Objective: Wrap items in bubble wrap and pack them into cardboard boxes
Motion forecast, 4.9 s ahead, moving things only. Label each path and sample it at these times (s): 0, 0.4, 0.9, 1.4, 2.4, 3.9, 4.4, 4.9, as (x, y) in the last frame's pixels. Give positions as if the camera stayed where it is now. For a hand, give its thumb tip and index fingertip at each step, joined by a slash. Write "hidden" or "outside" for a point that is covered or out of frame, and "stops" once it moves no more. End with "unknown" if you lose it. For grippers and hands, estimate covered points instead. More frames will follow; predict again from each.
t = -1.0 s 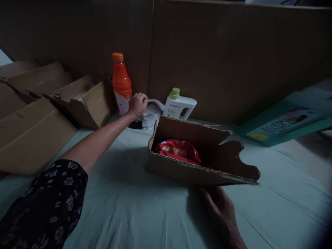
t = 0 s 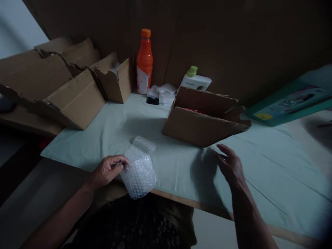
open cardboard box with red packet: (202, 121) (202, 121) (202, 121) (200, 122) (179, 105) stops
bubble wrap strip: (139, 169) (133, 174) (157, 158) (157, 158) (153, 163) (154, 170) (160, 162) (160, 159)
left hand: (123, 166)/(127, 167) (120, 170)/(118, 178) (123, 114)/(122, 111) (172, 133)/(171, 119) (130, 134)/(130, 134) (148, 132)/(150, 132) (141, 176)/(149, 158) (146, 167)/(149, 151)
right hand: (214, 151)/(215, 146) (149, 151)/(149, 147) (198, 182)/(197, 184) (207, 143)/(209, 143) (175, 175)/(174, 179) (162, 204)/(155, 197) (166, 178)/(161, 172) (159, 186)/(153, 181)

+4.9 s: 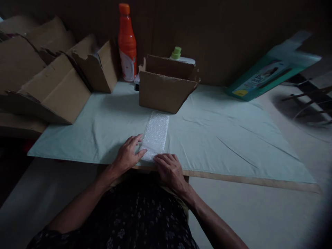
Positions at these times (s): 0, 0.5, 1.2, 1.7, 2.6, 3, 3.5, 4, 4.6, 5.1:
open cardboard box with red packet: (166, 86) (166, 86) (166, 86) (166, 86) (166, 86) (170, 84) (165, 116) (162, 110) (190, 102) (112, 107)
bubble wrap strip: (155, 137) (153, 137) (150, 136) (148, 137) (161, 143) (181, 142) (179, 129) (178, 112) stops
left hand: (143, 148)/(143, 134) (144, 149)/(148, 141) (143, 150)/(146, 142) (139, 142)/(135, 132) (142, 133)/(141, 125) (155, 81)/(162, 79) (147, 137)/(162, 134) (143, 141)/(154, 124) (158, 122)/(147, 105) (105, 136)/(95, 129)
right hand: (157, 163)/(151, 159) (159, 159)/(155, 153) (157, 154)/(153, 148) (155, 147)/(152, 141) (166, 145)/(167, 142) (190, 141)/(187, 140) unknown

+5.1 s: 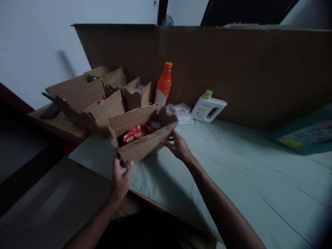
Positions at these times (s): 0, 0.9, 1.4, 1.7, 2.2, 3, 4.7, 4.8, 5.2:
open cardboard box with red packet: (143, 135) (120, 118) (117, 115) stops
bubble wrap strip: (155, 125) (155, 125) hidden hidden hidden hidden hidden (129, 100) (181, 111)
left hand: (131, 160)/(124, 150) (123, 150)/(113, 139) (121, 162)/(121, 149) (121, 161)/(125, 154) (120, 161)/(124, 156) (120, 161)/(124, 158) (159, 134)/(163, 135) stops
right hand: (162, 141)/(164, 131) (130, 143)/(129, 132) (133, 176)/(131, 164) (166, 167)/(165, 161) stops

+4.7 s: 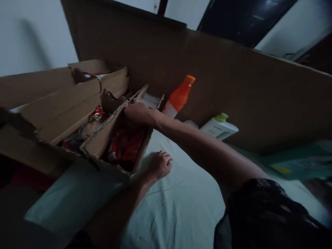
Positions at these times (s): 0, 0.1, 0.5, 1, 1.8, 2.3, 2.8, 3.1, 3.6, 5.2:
bubble wrap strip: hidden (137, 117) (203, 139) (197, 124) stops
bubble wrap sheet: (149, 101) (149, 101) (149, 101) (149, 101) (145, 102) (204, 94) (178, 123) (181, 126) (176, 131) (176, 131)

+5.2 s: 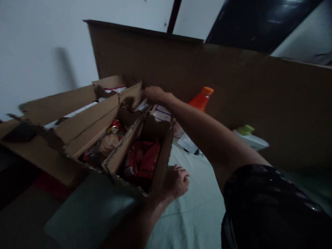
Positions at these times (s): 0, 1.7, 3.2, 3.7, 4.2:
open cardboard box with red packet: (143, 154) (143, 154) (143, 154) (167, 202) (212, 212)
left hand: (186, 177)/(190, 178) (183, 178)/(190, 179) outside/(148, 247) outside/(153, 230) outside/(188, 239)
right hand: (145, 102)/(144, 99) (191, 132)/(192, 131) outside outside/(223, 215) outside/(250, 242)

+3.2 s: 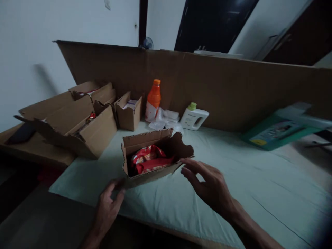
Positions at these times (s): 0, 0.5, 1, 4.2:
open cardboard box with red packet: (155, 159) (148, 164) (175, 160) (164, 154)
left hand: (123, 187)/(123, 182) (134, 182)/(129, 177) (156, 179)/(151, 176) (140, 170)/(138, 161)
right hand: (185, 168)/(180, 162) (173, 177)/(173, 159) (191, 175)/(190, 170) (242, 150)/(242, 151)

